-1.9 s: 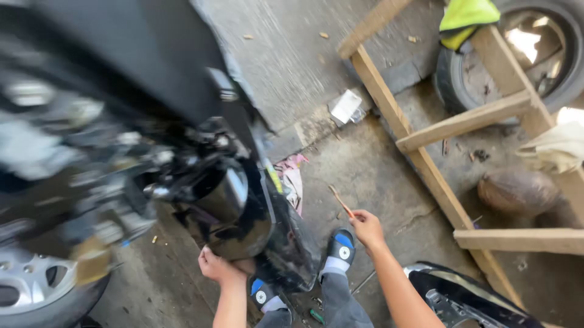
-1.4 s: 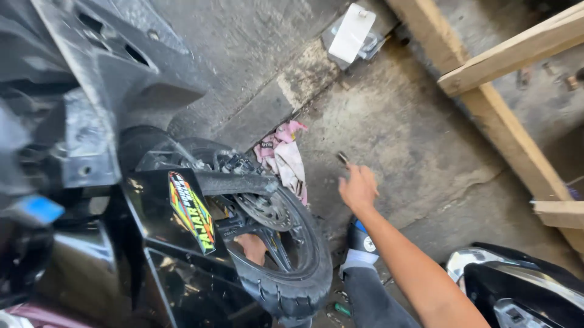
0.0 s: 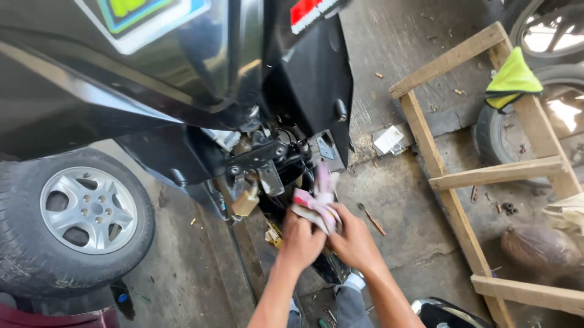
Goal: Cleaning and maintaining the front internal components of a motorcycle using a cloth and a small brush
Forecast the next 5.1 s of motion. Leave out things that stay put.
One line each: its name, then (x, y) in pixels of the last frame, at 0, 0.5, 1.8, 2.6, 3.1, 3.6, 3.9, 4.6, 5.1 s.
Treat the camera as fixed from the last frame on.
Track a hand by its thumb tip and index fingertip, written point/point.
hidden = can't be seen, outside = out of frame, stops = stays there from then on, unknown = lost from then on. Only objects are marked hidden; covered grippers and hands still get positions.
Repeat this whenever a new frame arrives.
pink and white cloth: (318, 202) (320, 179) (331, 174) (293, 168) (284, 149) (291, 159) (302, 158) (331, 158) (354, 158)
left hand: (325, 223)/(324, 222) (295, 197)/(279, 178) (298, 196)/(288, 178) (304, 203)/(291, 183) (297, 201)/(288, 188) (297, 192)/(284, 185) (302, 203)/(288, 197) (294, 197)/(285, 186) (282, 206)/(272, 198)
right hand: (330, 232)/(324, 209) (297, 165)/(303, 165) (292, 139)/(294, 145) (285, 164)/(280, 144) (273, 149)/(272, 140) (283, 178)/(283, 155) (265, 143)/(259, 147) (277, 150)/(286, 157) (310, 110)/(305, 113)

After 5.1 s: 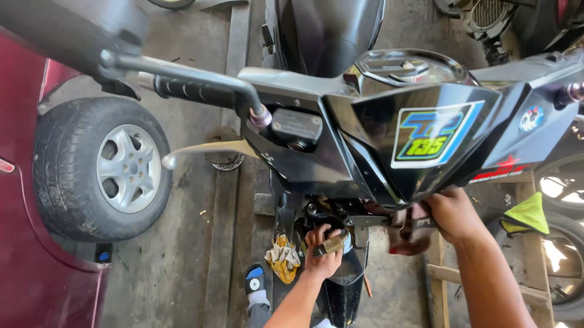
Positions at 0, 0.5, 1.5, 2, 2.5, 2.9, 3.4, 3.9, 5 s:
pink and white cloth: (411, 230) (398, 225) (359, 249) (374, 231) (306, 246) (280, 227) hidden hidden (329, 219)
left hand: (341, 244)/(338, 235) (340, 246)/(336, 233) (328, 236)/(333, 232) (335, 244)/(339, 237) (288, 252)/(289, 233) (274, 221)/(257, 212) (337, 186)/(349, 176) (346, 202)/(361, 193) (348, 180)/(353, 173)
right hand: (424, 193)/(416, 191) (360, 205)/(354, 230) (355, 239)/(371, 221) (362, 228)/(372, 243) (294, 278)/(293, 252) (362, 240)/(367, 220) (359, 235)/(364, 220) (360, 231)/(367, 219) (374, 223)/(377, 212)

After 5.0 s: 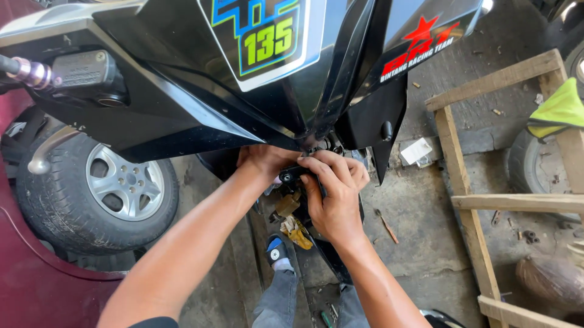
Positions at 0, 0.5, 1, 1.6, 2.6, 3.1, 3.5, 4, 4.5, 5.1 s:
pink and white cloth: (276, 180) (300, 150) (228, 182) (280, 185) (298, 166) (280, 200) (299, 166) (290, 184) (320, 224) (292, 201)
left hand: (286, 133)/(289, 123) (286, 154)/(290, 151) (214, 169)/(218, 156) (278, 179)/(281, 180) (278, 161)/(285, 160) (270, 198)/(276, 190) (291, 159)/(280, 157) (292, 170)/(293, 165) (305, 211)/(313, 210) (290, 211)/(281, 209)
right hand: (299, 172)/(298, 157) (295, 173)/(295, 160) (297, 179)/(295, 166) (288, 188)/(290, 174) (285, 182)/(287, 168) (286, 185)/(287, 170) (289, 181)/(288, 168) (322, 198)/(333, 169) (318, 222)/(317, 211) (296, 202)/(297, 188)

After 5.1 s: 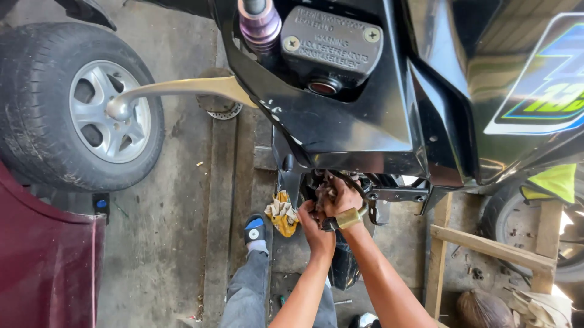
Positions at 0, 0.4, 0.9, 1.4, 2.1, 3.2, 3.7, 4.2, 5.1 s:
pink and white cloth: (324, 196) (325, 192) (310, 201) (302, 209) (390, 201) (375, 195) (375, 184) (353, 211) (374, 171)
left hand: (324, 207)/(313, 202) (320, 207)/(321, 199) (300, 216)/(301, 207) (307, 217)/(307, 208) (324, 214)/(322, 198) (337, 200)/(333, 198) (339, 197)/(339, 209) (283, 218)/(283, 213) (326, 197)/(322, 175)
right hand: (324, 197)/(329, 183) (324, 197)/(328, 170) (314, 193)/(324, 172) (345, 199)/(351, 202) (340, 206)/(356, 192) (342, 208)/(355, 191) (360, 188)/(379, 171) (332, 221)/(353, 195) (353, 189)/(370, 170)

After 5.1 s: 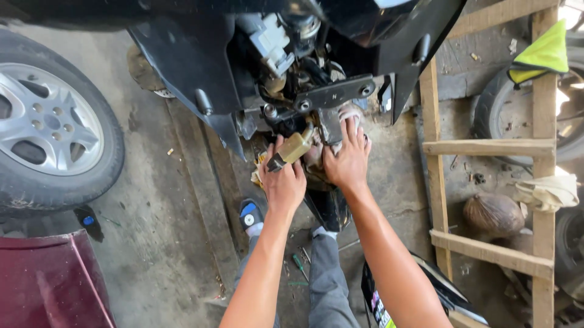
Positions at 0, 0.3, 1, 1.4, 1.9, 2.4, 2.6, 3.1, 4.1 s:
pink and white cloth: (345, 123) (338, 145) (348, 144) (352, 146) (357, 143) (346, 133) (352, 132) (355, 144) (328, 193)
left hand: (297, 164)/(286, 141) (308, 186)/(296, 157) (313, 183)/(286, 141) (323, 181)/(292, 145) (316, 188)/(298, 171) (306, 190)/(296, 166) (307, 196)/(294, 175) (316, 186)/(304, 160) (313, 166)/(299, 176)
right hand: (326, 149)/(341, 123) (316, 160)/(326, 144) (302, 149)/(306, 145) (299, 150)/(308, 148) (298, 148)/(313, 142) (313, 159)/(314, 130) (328, 132)/(341, 109) (342, 162)/(353, 132) (292, 211)/(287, 196)

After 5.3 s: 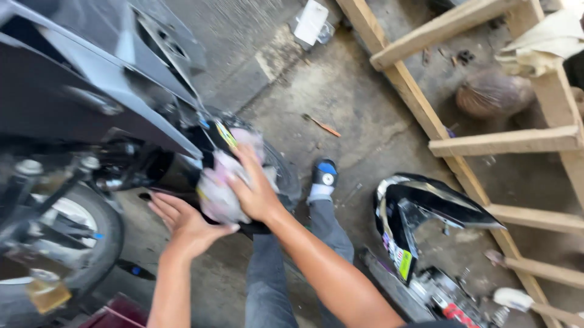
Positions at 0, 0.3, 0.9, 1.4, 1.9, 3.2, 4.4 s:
pink and white cloth: (228, 180) (207, 177) (219, 197) (204, 196) (254, 197) (194, 148) (193, 139)
left hand: (235, 230)/(163, 195) (205, 217)/(143, 187) (192, 248)/(167, 232) (173, 245)/(164, 231) (194, 249)/(190, 232) (218, 221)/(193, 200) (205, 227)/(171, 201)
right hand: (228, 177)/(232, 148) (188, 217)/(190, 177) (212, 226)/(194, 203) (212, 227)/(180, 213) (239, 186)/(248, 169) (175, 203)/(167, 173) (182, 188)/(177, 165)

